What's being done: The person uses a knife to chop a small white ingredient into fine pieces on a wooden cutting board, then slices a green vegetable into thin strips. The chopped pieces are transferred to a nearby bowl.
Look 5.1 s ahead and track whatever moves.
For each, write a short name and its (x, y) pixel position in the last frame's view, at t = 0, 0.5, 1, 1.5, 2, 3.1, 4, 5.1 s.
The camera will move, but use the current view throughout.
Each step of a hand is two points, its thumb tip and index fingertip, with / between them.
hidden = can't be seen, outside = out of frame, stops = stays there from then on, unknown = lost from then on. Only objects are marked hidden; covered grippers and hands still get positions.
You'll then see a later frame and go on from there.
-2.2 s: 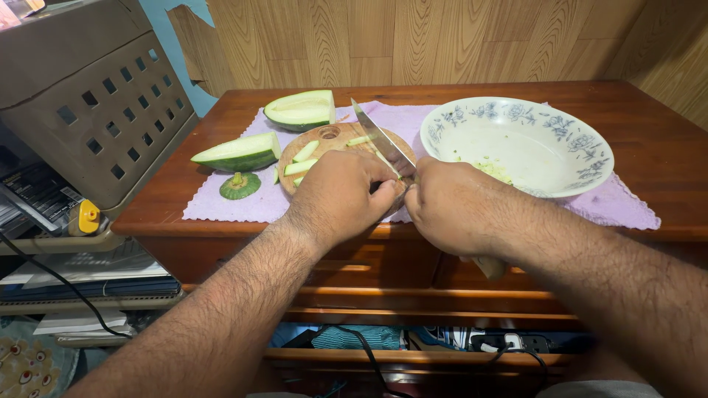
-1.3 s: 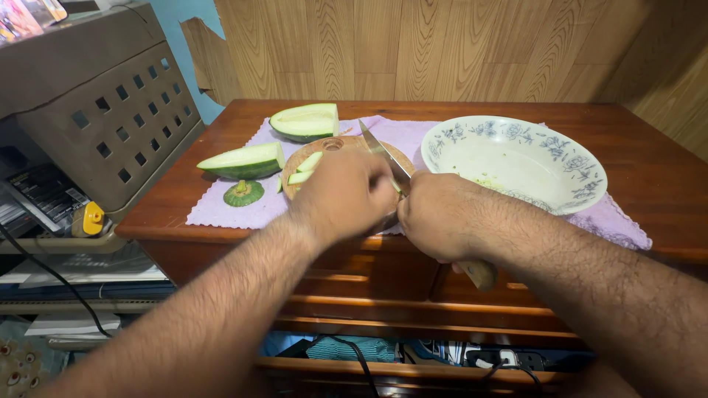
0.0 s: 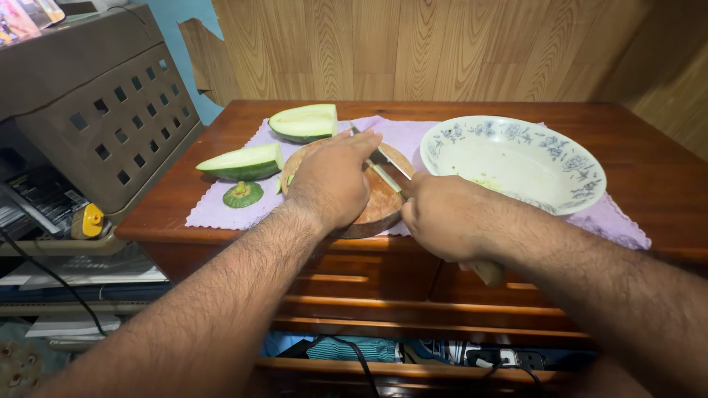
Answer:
kitchen knife with wooden handle: (402, 181) (403, 198) (439, 156) (451, 170) (434, 178) (407, 193) (401, 192) (391, 189)
thin pale zucchini strip: hidden hidden (355, 198) (355, 198) (383, 195) (386, 194) (383, 194) (380, 192)
left hand: (355, 171)/(375, 137) (358, 163)/(367, 128) (372, 170)/(384, 153) (357, 142)/(360, 136) (362, 187)/(368, 184) (365, 217)/(388, 202) (362, 219)/(386, 205) (363, 221)/(382, 203)
right hand: (408, 203)/(422, 213) (418, 224)/(429, 217) (446, 185)/(460, 183) (460, 192)/(469, 192) (445, 201)/(454, 207) (421, 213)/(430, 213) (406, 212)/(418, 206) (404, 210)/(414, 204)

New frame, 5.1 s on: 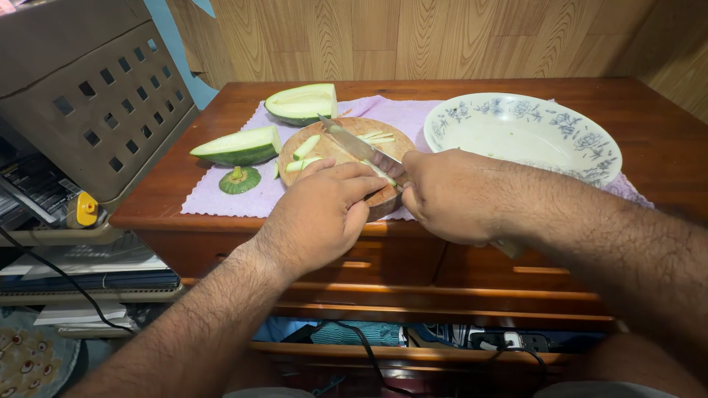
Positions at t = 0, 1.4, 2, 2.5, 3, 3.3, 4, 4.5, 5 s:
kitchen knife with wooden handle: (392, 168) (389, 171) (389, 170) (392, 172) (390, 174) (392, 175) (402, 183) (403, 153) (402, 155)
thin pale zucchini strip: (379, 172) (375, 175) (375, 175) (375, 175) (375, 175) (375, 175) (382, 183) (380, 149) hidden
left hand: (361, 204)/(382, 184) (342, 165)/(355, 128) (341, 167)/(356, 132) (344, 167)/(358, 135) (344, 170)/(360, 138) (343, 173)/(362, 138) (333, 164)/(341, 120) (370, 128)/(378, 131) (365, 130)/(368, 124)
right hand: (405, 191)/(417, 184) (404, 195)/(416, 189) (400, 193)/(414, 190) (400, 194)/(412, 192) (401, 198)/(418, 199) (411, 201)/(420, 202) (417, 203)/(429, 218) (400, 169)/(407, 192) (401, 166)/(399, 188)

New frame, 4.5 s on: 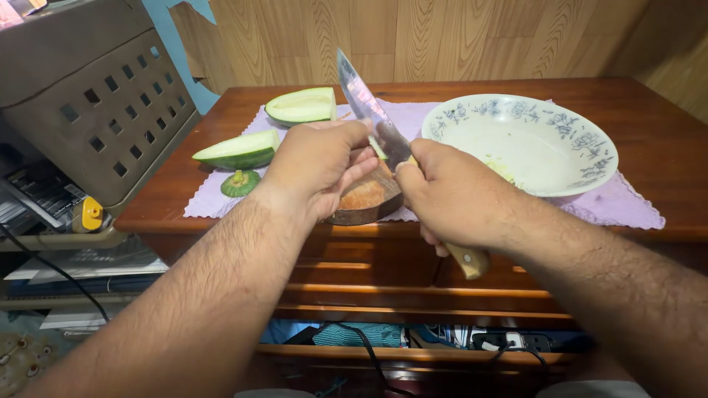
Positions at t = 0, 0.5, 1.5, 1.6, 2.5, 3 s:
kitchen knife with wooden handle: (398, 150) (397, 152) (446, 132) (445, 134) (427, 148) (414, 161)
flat zucchini slice: hidden hidden (317, 180) (317, 180) (354, 173) (361, 176)
left hand: (366, 127)/(374, 130) (361, 129)/(364, 124) (336, 102)/(338, 106) (312, 123)/(318, 118) (340, 182)/(343, 170) (352, 181)/(350, 169)
right hand: (395, 166)/(403, 189) (396, 163)/(394, 185) (452, 147)/(439, 159) (449, 151)/(436, 161) (424, 162)/(434, 188) (411, 175)/(428, 203)

